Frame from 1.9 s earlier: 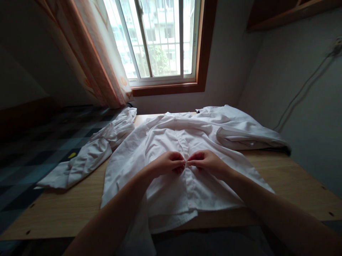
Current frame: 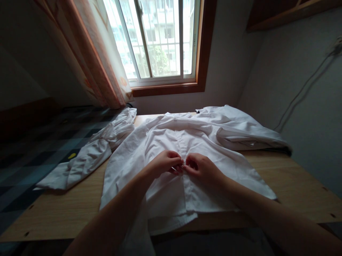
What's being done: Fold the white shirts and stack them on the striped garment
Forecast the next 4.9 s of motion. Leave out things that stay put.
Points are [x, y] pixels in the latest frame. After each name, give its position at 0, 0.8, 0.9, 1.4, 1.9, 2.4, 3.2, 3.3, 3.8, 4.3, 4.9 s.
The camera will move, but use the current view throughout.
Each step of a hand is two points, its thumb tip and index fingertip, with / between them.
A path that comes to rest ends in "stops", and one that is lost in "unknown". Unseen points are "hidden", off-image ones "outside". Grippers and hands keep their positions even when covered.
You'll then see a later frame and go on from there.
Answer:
left hand: [186, 163]/[182, 167] [185, 163]/[181, 166] [185, 162]/[182, 165] [185, 163]/[182, 163] [185, 164]/[181, 155] [187, 165]/[181, 154] [185, 166]/[182, 155] [184, 166]/[182, 155] [186, 165]/[181, 157] [185, 164]/[180, 158] [170, 196]/[173, 176]
right hand: [185, 167]/[189, 169] [187, 166]/[186, 166] [186, 166]/[185, 166] [187, 166]/[185, 167] [187, 162]/[188, 169] [187, 160]/[189, 168] [186, 162]/[189, 167] [185, 162]/[189, 168] [185, 160]/[187, 168] [189, 157]/[193, 165] [232, 153]/[237, 160]

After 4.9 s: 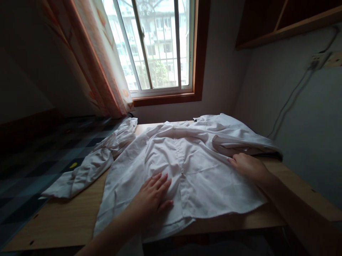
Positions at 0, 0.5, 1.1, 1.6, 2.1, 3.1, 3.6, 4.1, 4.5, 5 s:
white collared button-up shirt: [181, 172] [184, 176] [183, 181] [182, 180] [185, 182] [184, 183] [184, 182] [183, 180] [182, 178] [183, 176]
left hand: [170, 202]/[172, 182] [157, 214]/[162, 188] [147, 229]/[155, 231] [152, 195]/[154, 179] [153, 190]/[152, 190] [170, 172]/[165, 161] [174, 154]/[170, 147] [160, 146]/[156, 142] [174, 146]/[172, 140] [174, 144]/[169, 139]
right hand: [228, 159]/[233, 166] [248, 145]/[244, 150] [231, 156]/[237, 166] [230, 141]/[231, 147] [235, 150]/[238, 151] [189, 165]/[192, 154] [183, 151]/[184, 146] [191, 146]/[193, 140] [191, 142]/[192, 137] [188, 136]/[191, 131]

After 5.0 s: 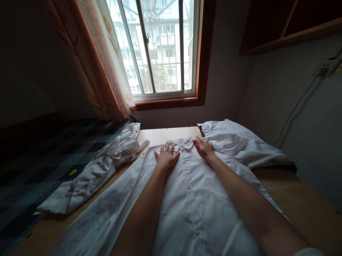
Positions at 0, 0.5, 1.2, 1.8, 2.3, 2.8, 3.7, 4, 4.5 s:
white collared button-up shirt: [189, 187] [189, 187] [189, 191] [190, 196] [189, 196] [191, 197] [191, 191] stops
left hand: [179, 152]/[174, 145] [172, 152]/[163, 146] [167, 150]/[163, 145] [181, 171]/[176, 161] [163, 176]/[159, 166] [174, 161]/[168, 154] [175, 154]/[170, 148] [175, 157]/[170, 150] [170, 153]/[161, 148]
right hand: [193, 143]/[197, 137] [200, 145]/[201, 142] [185, 164]/[186, 156] [187, 164]/[185, 157] [210, 161]/[210, 154] [189, 173]/[189, 163] [190, 164]/[190, 156] [186, 156]/[187, 150] [195, 147]/[198, 141]

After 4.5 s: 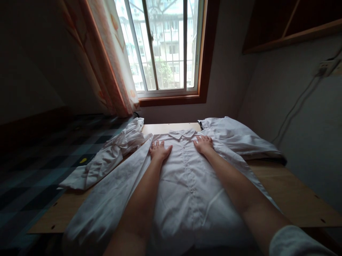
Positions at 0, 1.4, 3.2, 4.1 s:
white collared button-up shirt: [189, 178] [187, 180] [195, 184] [189, 181]
left hand: [171, 145]/[163, 141] [167, 145]/[167, 142] [182, 140]/[181, 150] [154, 156]/[154, 151]
right hand: [194, 140]/[197, 136] [180, 162]/[182, 153] [186, 155]/[184, 150] [190, 155]/[193, 159]

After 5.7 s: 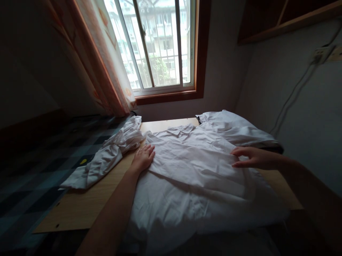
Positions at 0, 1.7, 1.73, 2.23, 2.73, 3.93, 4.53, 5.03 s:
white collared button-up shirt: [188, 178] [190, 178] [190, 178] [191, 178] [191, 177] [193, 174] stops

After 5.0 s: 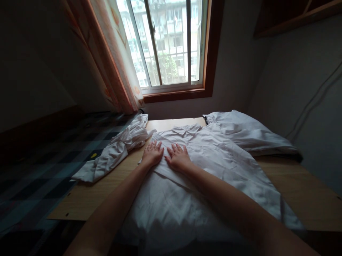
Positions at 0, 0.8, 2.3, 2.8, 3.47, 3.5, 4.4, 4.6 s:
left hand: [162, 148]/[160, 143] [163, 148]/[160, 142] [163, 148]/[160, 143] [174, 156]/[173, 147] [171, 154]/[166, 144] [170, 153]/[165, 144] [168, 143]/[159, 138] [168, 138]/[159, 136]
right hand: [165, 156]/[167, 148] [197, 180]/[195, 165] [175, 166]/[176, 155] [173, 162]/[175, 152] [186, 179]/[183, 165] [187, 180]/[184, 166] [215, 192]/[209, 176] [216, 194]/[209, 177]

